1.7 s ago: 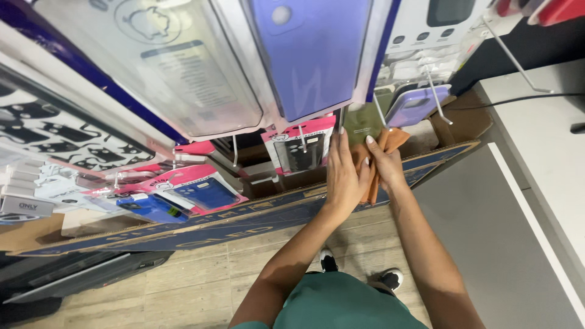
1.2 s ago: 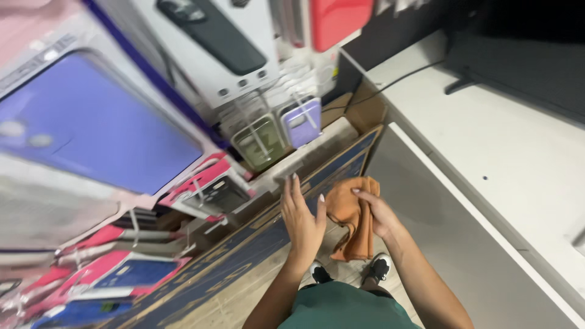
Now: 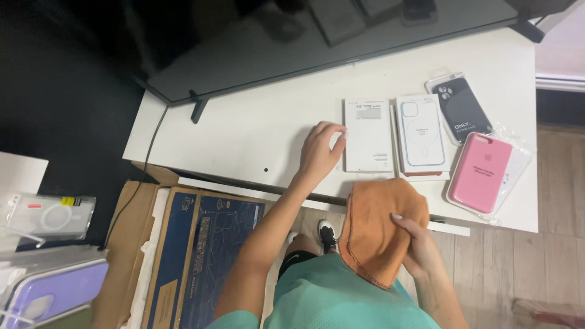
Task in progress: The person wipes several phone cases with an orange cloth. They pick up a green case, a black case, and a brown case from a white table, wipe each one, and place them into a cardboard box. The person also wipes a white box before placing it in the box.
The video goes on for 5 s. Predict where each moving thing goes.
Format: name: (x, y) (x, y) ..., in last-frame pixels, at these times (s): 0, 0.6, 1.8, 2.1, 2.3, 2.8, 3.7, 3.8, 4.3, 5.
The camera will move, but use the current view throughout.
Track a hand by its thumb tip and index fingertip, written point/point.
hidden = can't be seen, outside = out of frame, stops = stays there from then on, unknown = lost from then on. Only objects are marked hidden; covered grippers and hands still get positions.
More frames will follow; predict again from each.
orange cloth: (379, 228) (376, 207) (359, 202) (345, 196) (371, 174) (370, 165) (389, 180) (367, 186) (332, 150) (303, 167)
boxed black leather phone case: (368, 136) (368, 136) (347, 133) (327, 130) (332, 155) (331, 151) (306, 139) (312, 143) (313, 163) (315, 139)
left hand: (344, 136)/(345, 130) (372, 97)/(359, 102) (347, 115)/(349, 90) (325, 154)/(334, 148) (322, 193)/(332, 193) (305, 134)/(328, 120) (274, 110)/(330, 107) (283, 114)/(334, 111) (299, 129)/(329, 137) (298, 124)/(330, 119)
right hand: (393, 215)/(389, 204) (392, 195)/(384, 190) (382, 192)/(372, 185) (382, 166)/(364, 159) (371, 165)/(352, 157) (340, 167)/(355, 147) (384, 188)/(402, 176) (352, 197)/(369, 186) (318, 175)/(316, 145) (286, 193)/(285, 163)

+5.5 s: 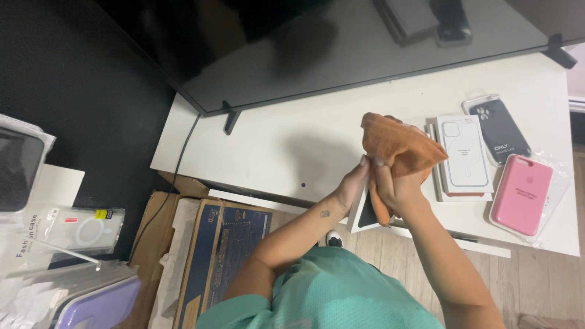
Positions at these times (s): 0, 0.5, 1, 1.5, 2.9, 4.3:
orange cloth: (399, 151) (423, 155) (413, 146) (375, 170) outside outside
boxed black leather phone case: (379, 183) (368, 194) (360, 203) (334, 232) outside outside
left hand: (380, 162)/(396, 143) (376, 179)/(388, 148) (370, 204)/(375, 161) (344, 221)/(337, 182) outside outside
right hand: (379, 154)/(383, 133) (395, 169)/(399, 154) (397, 176)/(402, 159) (419, 201)/(424, 182) outside/(170, 322) outside

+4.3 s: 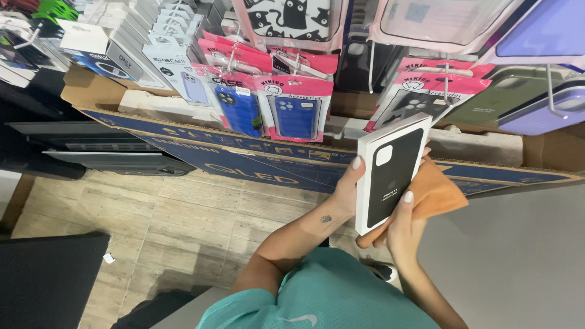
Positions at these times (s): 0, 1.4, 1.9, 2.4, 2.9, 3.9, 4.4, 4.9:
orange cloth: (431, 194) (442, 186) (369, 244) (357, 242) (320, 221) (271, 179) (312, 196) (380, 226)
boxed black leather phone case: (392, 175) (397, 208) (368, 175) (355, 181) (288, 179) (239, 112) (237, 109) (236, 116)
left hand: (361, 144)/(410, 137) (400, 234)/(395, 158) (388, 196)/(346, 139) (358, 178)/(316, 140) (308, 176)/(254, 150) (259, 109)/(208, 83) (267, 114)/(213, 97) (294, 146)/(260, 136)
right hand: (406, 199)/(413, 180) (406, 215)/(395, 194) (353, 234)/(373, 188) (352, 219)/(368, 181) (301, 214)/(311, 179) (249, 163)/(253, 141) (304, 191)/(308, 174) (387, 209)/(382, 202)

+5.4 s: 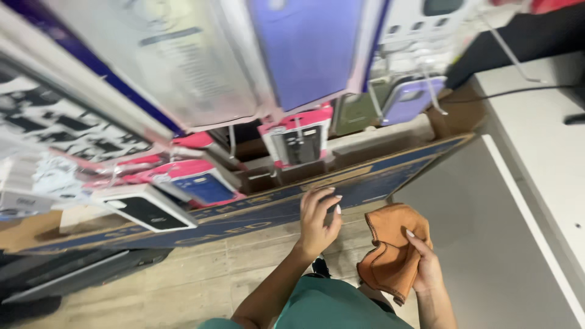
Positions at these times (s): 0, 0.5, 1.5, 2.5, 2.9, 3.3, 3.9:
orange cloth: (395, 249) (537, 308) outside outside outside outside outside
left hand: (336, 206)/(338, 199) (531, 260)/(540, 257) outside outside outside outside outside
right hand: (406, 233)/(403, 221) (570, 296)/(555, 281) outside outside outside outside outside

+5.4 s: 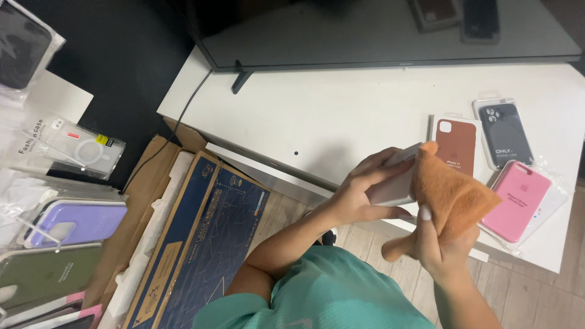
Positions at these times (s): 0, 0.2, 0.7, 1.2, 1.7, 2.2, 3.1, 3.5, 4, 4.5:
orange cloth: (446, 196) (456, 188) (431, 200) (434, 173) (431, 179) (434, 173) (380, 174) (319, 238) (265, 284) (188, 277)
white clear-case box: (395, 178) (399, 188) (384, 174) (388, 182) (389, 181) (393, 187) (347, 178) (280, 186) (222, 239) (194, 314)
left hand: (404, 218)/(408, 163) (406, 221)/(411, 171) (396, 194)/(402, 156) (398, 195)/(407, 162) (398, 202)/(408, 169) (396, 223)/(399, 168) (344, 198)/(340, 144) (236, 183)/(249, 139) (172, 258)/(142, 227) outside/(109, 320)
right hand: (431, 206)/(446, 199) (439, 190)/(426, 206) (417, 203)/(410, 230) (429, 175)/(414, 175) (418, 174)/(416, 179) (446, 181)/(451, 166) (365, 176)/(372, 153) (293, 223)/(287, 180) (240, 250)/(229, 221) (187, 299)/(177, 269)

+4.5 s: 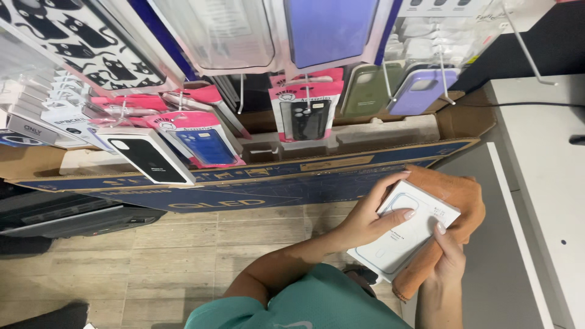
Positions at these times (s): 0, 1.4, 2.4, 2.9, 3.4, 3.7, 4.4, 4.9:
orange cloth: (455, 215) (371, 244) (392, 210) (381, 188) (381, 154) (377, 147) (423, 271) outside
white clear-case box: (404, 230) (354, 188) (383, 160) (377, 139) (371, 111) (365, 105) stops
left hand: (410, 214)/(409, 174) (341, 158)/(340, 155) (377, 142)/(370, 104) (374, 120)/(355, 79) (352, 144)/(354, 130) (347, 151)/(353, 146) (452, 253)/(442, 234) outside
right hand: (439, 224)/(442, 197) (360, 223)/(366, 202) (384, 186)/(402, 176) (382, 162)/(396, 154) (376, 129)/(387, 125) (374, 130)/(383, 127) (437, 255)/(439, 248) outside

